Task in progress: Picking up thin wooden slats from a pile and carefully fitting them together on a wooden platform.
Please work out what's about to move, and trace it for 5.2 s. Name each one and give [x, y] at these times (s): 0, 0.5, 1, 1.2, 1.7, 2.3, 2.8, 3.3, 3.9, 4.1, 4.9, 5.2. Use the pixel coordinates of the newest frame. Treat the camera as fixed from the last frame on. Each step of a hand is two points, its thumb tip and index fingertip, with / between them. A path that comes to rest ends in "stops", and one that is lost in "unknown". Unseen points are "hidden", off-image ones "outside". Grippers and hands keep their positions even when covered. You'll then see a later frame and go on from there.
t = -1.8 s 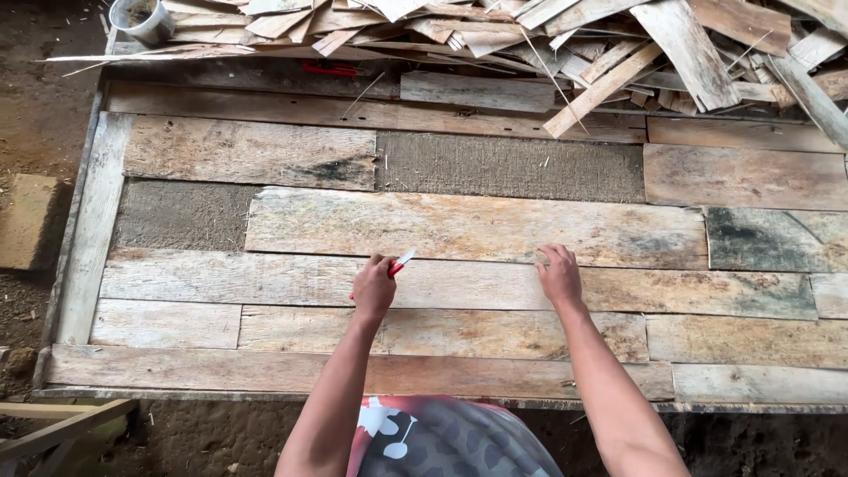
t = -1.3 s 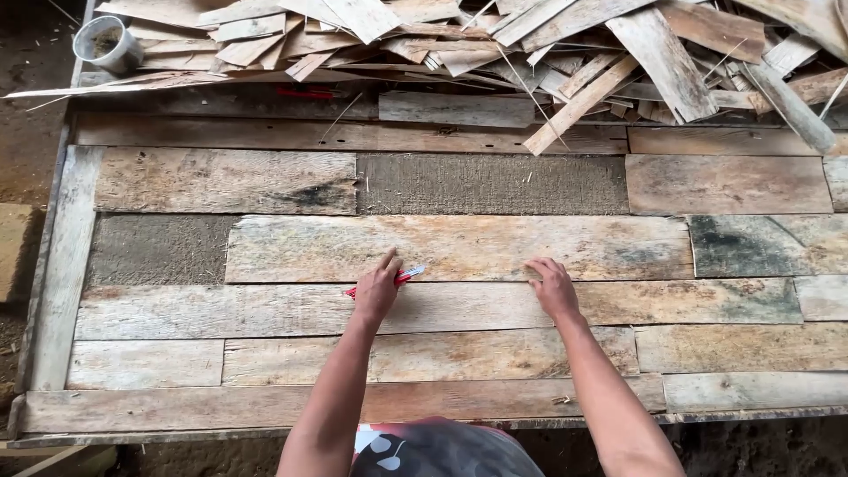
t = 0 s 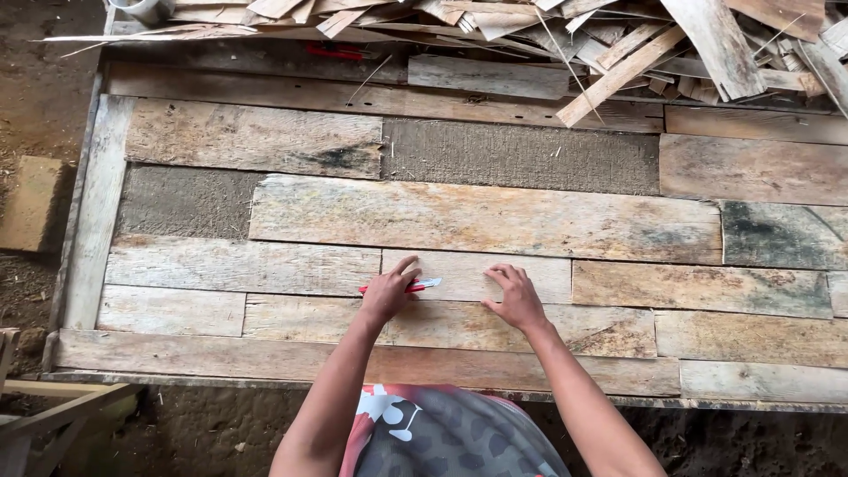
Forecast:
red utility knife: [408, 286] [406, 286] [406, 285] [406, 287] [407, 286] [408, 287] [416, 272] [401, 280] [382, 284] [379, 284] [384, 280] [459, 241]
left hand: [413, 302]/[417, 274] [412, 303]/[417, 274] [412, 302]/[417, 271] [412, 301]/[418, 272] [412, 303]/[418, 274] [413, 296]/[416, 273] [432, 270]/[440, 262] [346, 296]/[347, 281] [262, 291]/[264, 253] [251, 284]/[261, 252] [271, 259]/[277, 242] [340, 203]/[335, 179]
right hand: [485, 304]/[483, 273] [485, 304]/[484, 275] [484, 302]/[484, 274] [487, 303]/[486, 275] [487, 303]/[486, 278] [487, 305]/[486, 279] [410, 312]/[418, 299] [391, 303]/[396, 297] [373, 296]/[380, 286] [371, 297]/[375, 291] [375, 291]/[379, 284] [451, 246]/[448, 241]

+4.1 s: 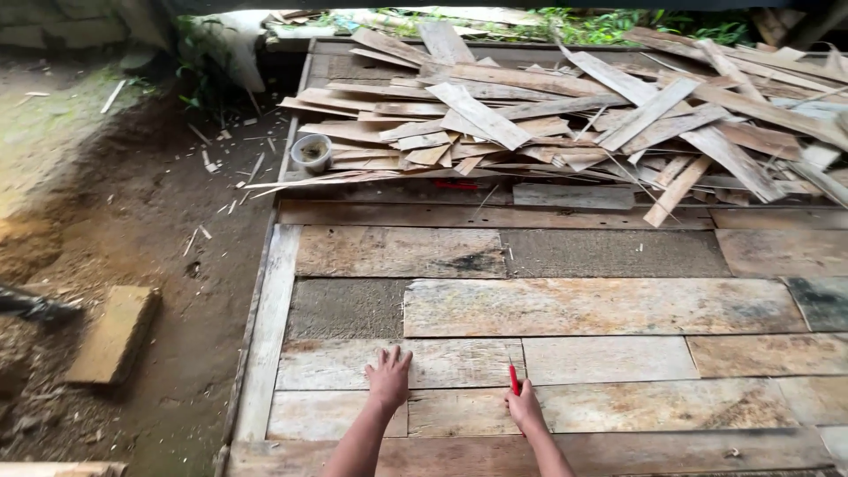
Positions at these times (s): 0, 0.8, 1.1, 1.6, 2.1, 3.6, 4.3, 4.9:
red utility knife: [514, 379] [529, 372] [587, 330] [599, 151] [567, 127] [719, 256] [645, 282] [603, 341]
short wide tan slat with brown stains: hidden hidden [540, 132] [540, 132] [540, 132] [643, 171] [544, 204] [471, 296]
narrow tan wood strip: hidden hidden hidden hidden hidden [590, 237] [631, 163] [631, 163]
left hand: [404, 387]/[409, 355] [417, 362]/[416, 345] [471, 305]/[463, 285] [497, 261]/[494, 243] [502, 257]/[497, 238] [543, 269]/[538, 266] [512, 212]/[507, 213] [440, 310]/[434, 311]
right hand: [510, 393]/[510, 387] [524, 383]/[524, 376] [580, 335]/[576, 331] [589, 156]/[585, 163] [553, 138]/[567, 143] [696, 240]/[705, 245] [629, 271]/[635, 277] [579, 338]/[585, 330]

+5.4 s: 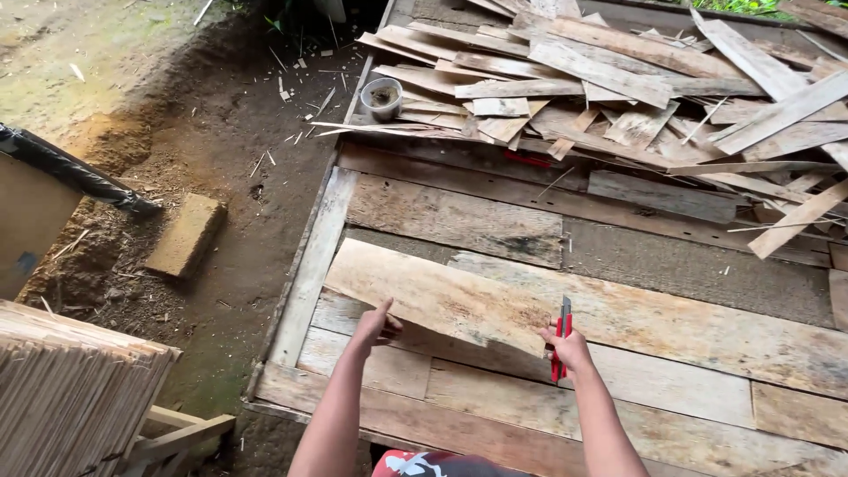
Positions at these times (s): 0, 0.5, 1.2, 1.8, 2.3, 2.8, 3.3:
red utility knife: [562, 338] [559, 327] [564, 326] [554, 318] [576, 316] [564, 162] [514, 291]
short wide tan slat with brown stains: [440, 298] [434, 278] [445, 284] [446, 295] [456, 268] [535, 66] [529, 63]
left hand: [393, 296]/[401, 324] [331, 260]/[320, 231] [332, 262]/[327, 252] [336, 285]/[333, 276] [314, 259]/[325, 257] [398, 266]/[400, 258] [444, 286]/[450, 287]
right hand: [539, 328]/[549, 323] [537, 319]/[543, 308] [542, 318]/[551, 319] [536, 315]/[548, 315] [560, 301]/[564, 304] [548, 152]/[550, 153] [499, 280]/[499, 280]

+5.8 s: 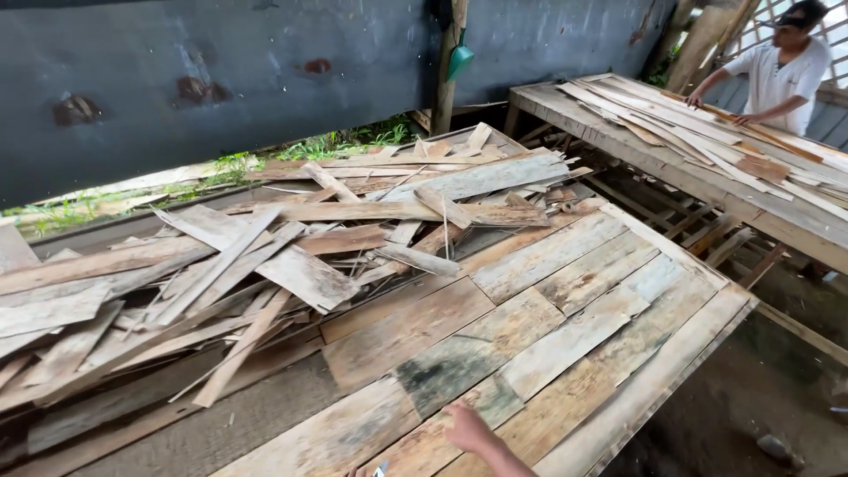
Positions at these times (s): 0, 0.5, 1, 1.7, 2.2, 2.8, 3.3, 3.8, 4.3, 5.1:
red utility knife: hidden outside outside [447, 354] [452, 323] [450, 322] [453, 324] [451, 325] [451, 323] [451, 318]
long pale grey slat: [477, 178] [477, 178] [477, 178] [477, 178] [477, 178] [478, 198] [493, 150] [434, 171] [406, 240] [439, 249]
right hand: [449, 429]/[438, 412] [492, 421]/[467, 393] [478, 421]/[465, 399] [492, 364]/[491, 367] [485, 241]/[484, 240] [465, 199]/[467, 204] [479, 140]/[481, 145] [436, 176]/[436, 180] [424, 238]/[420, 244] [445, 212]/[453, 212]

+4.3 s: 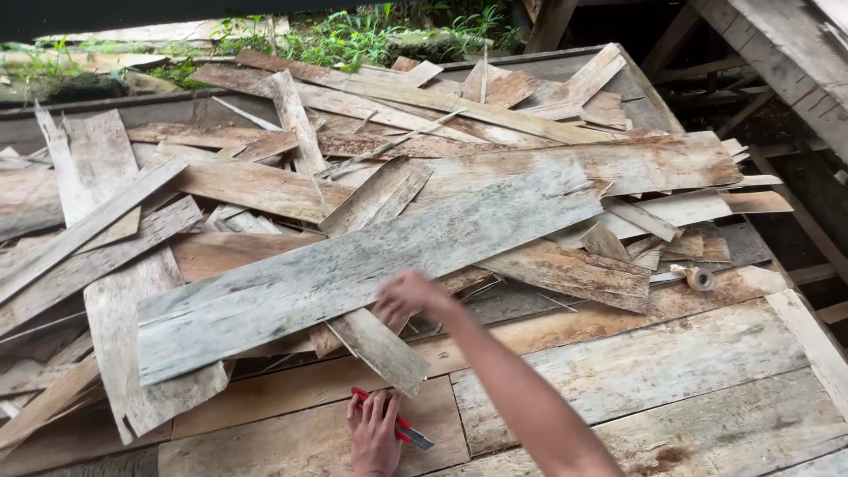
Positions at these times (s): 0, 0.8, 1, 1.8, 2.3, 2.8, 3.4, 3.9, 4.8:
red utility knife: [400, 425] [399, 423] [400, 427] [402, 423] [405, 423] [395, 445] outside outside outside
long pale grey slat: [371, 269] [411, 312] stops
long wide beige slat with brown end: [583, 166] [583, 166] [550, 175] [604, 106] [605, 72] [579, 162] outside outside outside
left hand: [390, 425]/[398, 392] [389, 421]/[398, 394] [388, 420]/[398, 396] [393, 421]/[400, 401] [392, 420]/[402, 399] [391, 430]/[397, 426] outside outside outside
right hand: [392, 286]/[382, 296] [464, 222]/[476, 232] [485, 209]/[486, 217] [554, 162]/[558, 160] [598, 125]/[620, 117] [572, 212]/[589, 206] outside outside outside

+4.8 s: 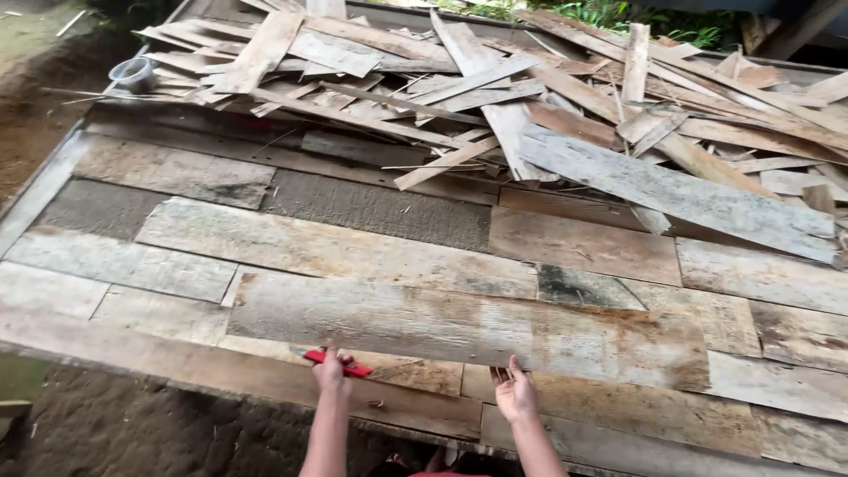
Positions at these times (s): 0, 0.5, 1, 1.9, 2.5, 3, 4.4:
red utility knife: [338, 363] [329, 339] [292, 305] [254, 223] [275, 221] [274, 219] [279, 224]
long wide beige slat with brown end: [470, 329] [497, 314] [479, 306] [451, 231] [442, 229] [451, 222] [443, 212]
left hand: [330, 332]/[332, 346] [332, 320]/[327, 323] [293, 286]/[288, 283] [267, 221]/[265, 213] [281, 228]/[278, 216] [278, 221]/[276, 218] [275, 232]/[280, 220]
right hand: [510, 353]/[512, 352] [535, 345]/[517, 337] [510, 343]/[506, 344] [494, 272]/[501, 274] [480, 270]/[488, 274] [480, 265]/[485, 266] [510, 270]/[516, 286]

